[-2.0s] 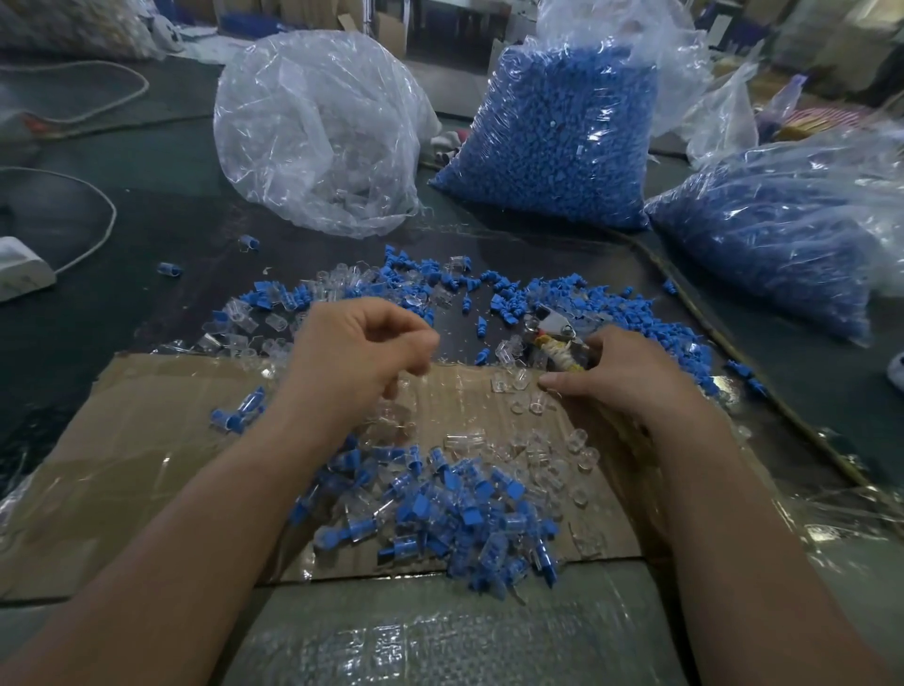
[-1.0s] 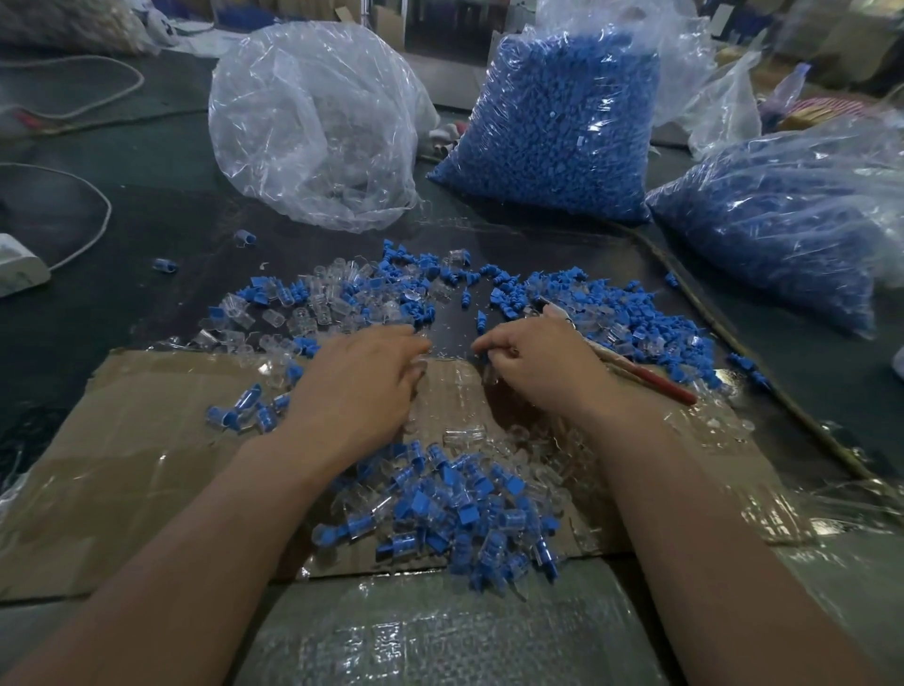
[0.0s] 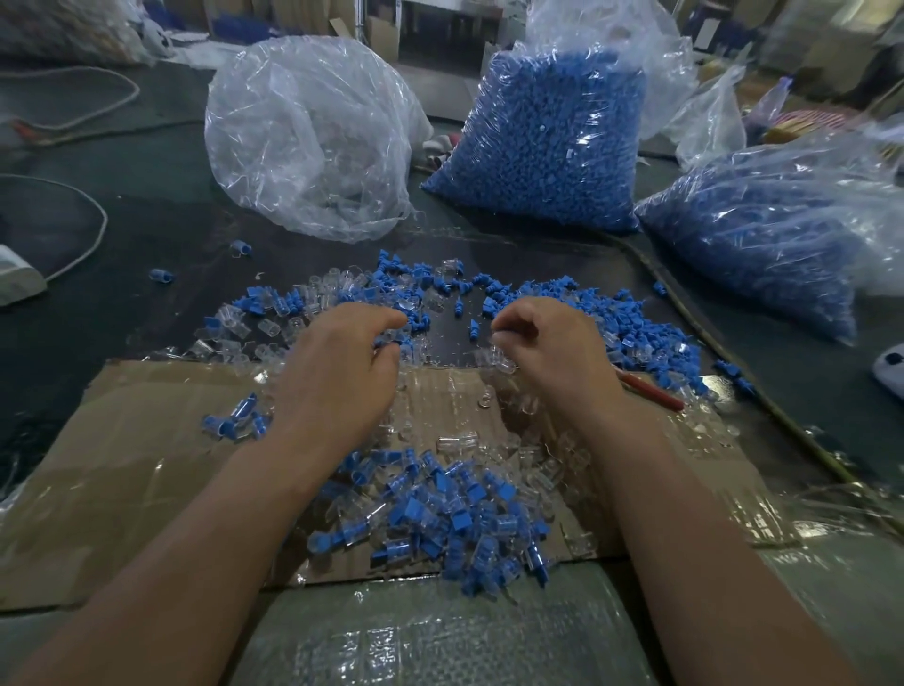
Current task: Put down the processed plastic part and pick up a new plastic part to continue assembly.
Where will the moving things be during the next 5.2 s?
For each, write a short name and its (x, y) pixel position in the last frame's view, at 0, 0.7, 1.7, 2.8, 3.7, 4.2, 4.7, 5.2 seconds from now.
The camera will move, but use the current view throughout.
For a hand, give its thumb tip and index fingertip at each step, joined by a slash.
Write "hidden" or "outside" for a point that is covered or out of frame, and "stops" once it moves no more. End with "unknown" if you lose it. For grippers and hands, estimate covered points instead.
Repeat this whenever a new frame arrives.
small blue and clear plastic part: hidden hidden (431, 340) (430, 339) (448, 363) (443, 352) stops
left hand: (390, 335)/(400, 301) (393, 336)/(400, 308) (450, 355)/(431, 354) (423, 340)/(419, 334) (443, 367)/(448, 361) (436, 361)/(437, 351) (432, 363)/(428, 355) (426, 365)/(432, 355)
right hand: (493, 327)/(487, 323) (420, 354)/(411, 355) (438, 345)/(430, 328) (427, 353)/(435, 345) (434, 373)/(458, 384) (431, 369)/(424, 331) (427, 374)/(421, 323) (440, 362)/(434, 324)

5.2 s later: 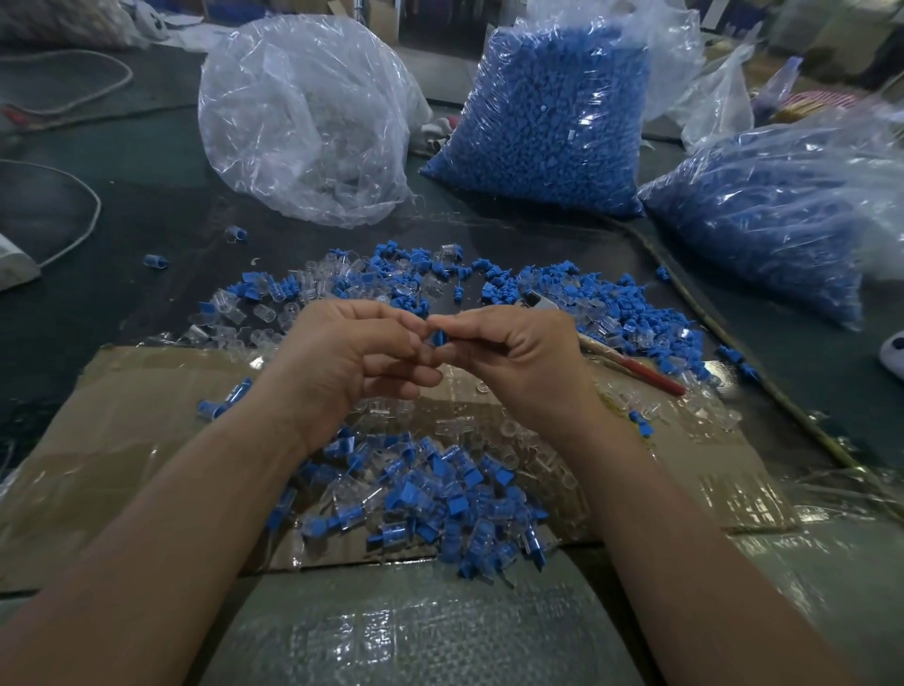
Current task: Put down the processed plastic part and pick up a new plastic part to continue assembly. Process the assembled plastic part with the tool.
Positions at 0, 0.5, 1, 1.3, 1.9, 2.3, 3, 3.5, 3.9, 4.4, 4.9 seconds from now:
pliers with red and yellow taped handles: (588, 349) (588, 349) (557, 343) (560, 347) (514, 300) (476, 329) (470, 332) (484, 327) (532, 317) (554, 338) (551, 337)
small blue and clear plastic part: (436, 338) (434, 346) (426, 332) (428, 332) (407, 301) (401, 293) (401, 295) (386, 291) (467, 431) hidden hidden
left hand: (423, 350)/(429, 339) (434, 357)/(428, 348) (424, 338)/(421, 335) (427, 339)/(424, 336) (402, 313)/(403, 309) (400, 301)/(399, 298) (396, 303)/(402, 301) (381, 291)/(379, 287) (475, 414)/(477, 415) (464, 367)/(464, 374) (359, 287)/(365, 282)
right hand: (437, 347)/(431, 308) (430, 356)/(418, 315) (530, 372)/(576, 326) (541, 379)/(573, 348) (524, 335)/(510, 295) (490, 358)/(475, 316) (488, 360)/(470, 338) (507, 356)/(487, 325) (513, 350)/(546, 336) (529, 364)/(573, 335) (528, 319)/(565, 292)

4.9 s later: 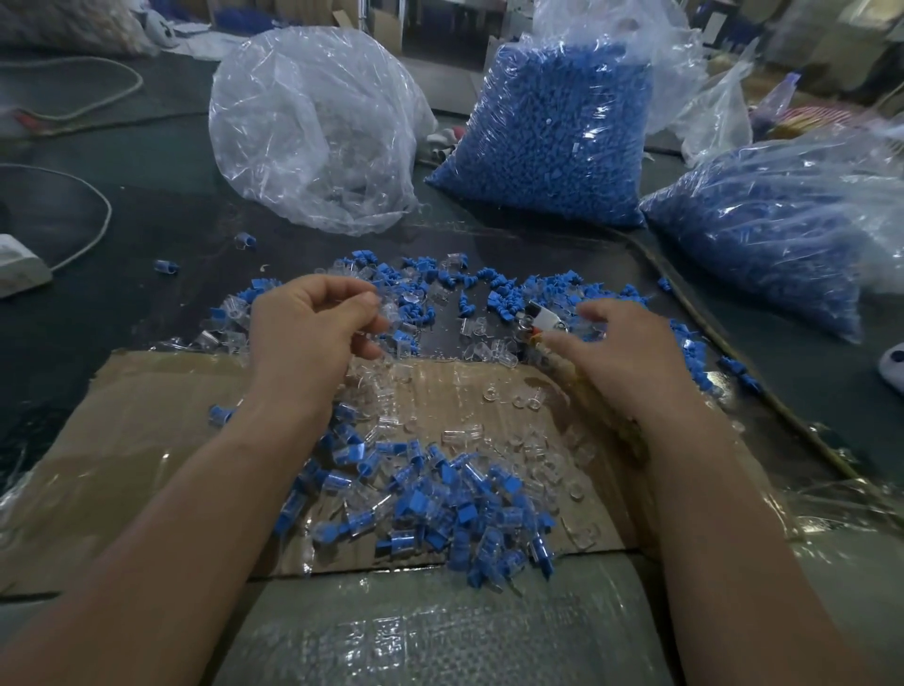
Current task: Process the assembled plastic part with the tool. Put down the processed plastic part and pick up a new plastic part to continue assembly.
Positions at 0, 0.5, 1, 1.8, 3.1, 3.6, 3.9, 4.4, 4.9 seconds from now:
pliers with red and yellow taped handles: (559, 347) (593, 362) stops
small blue and clear plastic part: hidden hidden hidden (445, 346) (470, 304) (440, 327) (435, 334) stops
left hand: (370, 294)/(377, 290) (370, 295)/(377, 289) (376, 300)/(383, 294) (410, 324)/(419, 326) (433, 337)/(428, 335) (431, 335)/(423, 329) (437, 346)/(427, 334) (442, 342)/(441, 334) (430, 338)/(430, 334)
right hand: (534, 327)/(570, 302) (382, 345)/(392, 329) (426, 349)/(403, 342) (444, 355)/(448, 342) (462, 303)/(470, 301) (442, 327)/(445, 318) (438, 337)/(446, 338) (426, 347)/(443, 347) (427, 358)/(419, 298)

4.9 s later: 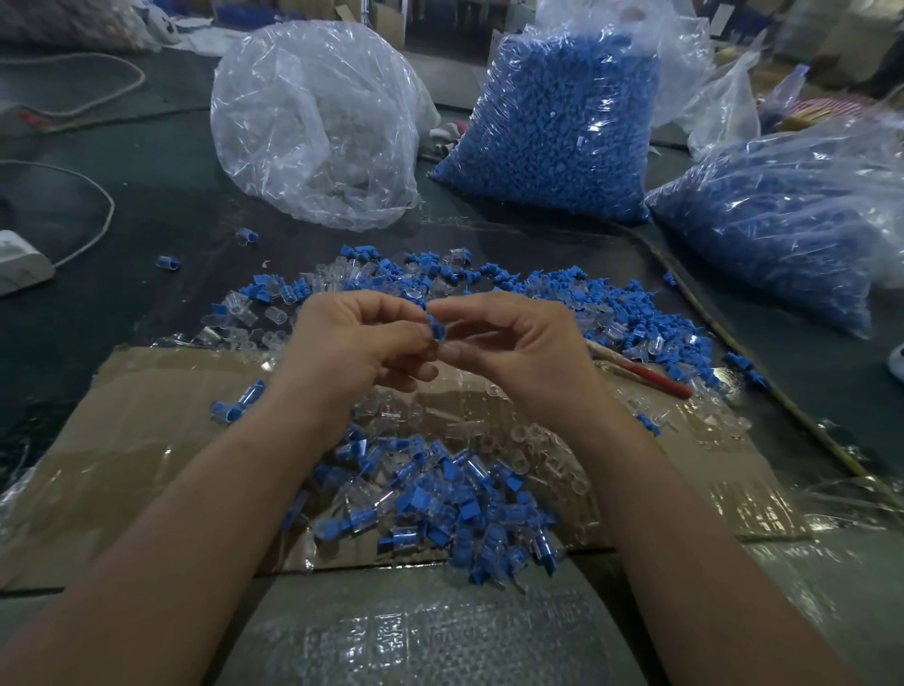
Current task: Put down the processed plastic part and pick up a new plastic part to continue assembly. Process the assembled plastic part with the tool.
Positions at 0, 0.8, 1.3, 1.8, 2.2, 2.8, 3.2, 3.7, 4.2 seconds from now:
pliers with red and yellow taped handles: (596, 356) (596, 356) (596, 356) (566, 348) (568, 357) (512, 294) (473, 323) (466, 330) (489, 335)
small blue and clear plastic part: (436, 330) (444, 337) (441, 340) (431, 328) (433, 326) (409, 293) (401, 285) (396, 294) (410, 305)
left hand: (432, 334)/(432, 330) (416, 350)/(433, 344) (442, 353)/(440, 342) (433, 335)/(426, 326) (430, 335)/(426, 326) (406, 305)/(405, 296) (404, 295)/(400, 286) (397, 297)/(396, 293) (404, 307)/(407, 299)
right hand: (429, 354)/(421, 294) (441, 351)/(440, 300) (439, 347)/(434, 309) (531, 363)/(576, 314) (548, 415)/(577, 355) (532, 340)/(511, 287) (498, 366)/(476, 325) (482, 365)/(465, 341) (510, 371)/(480, 345)

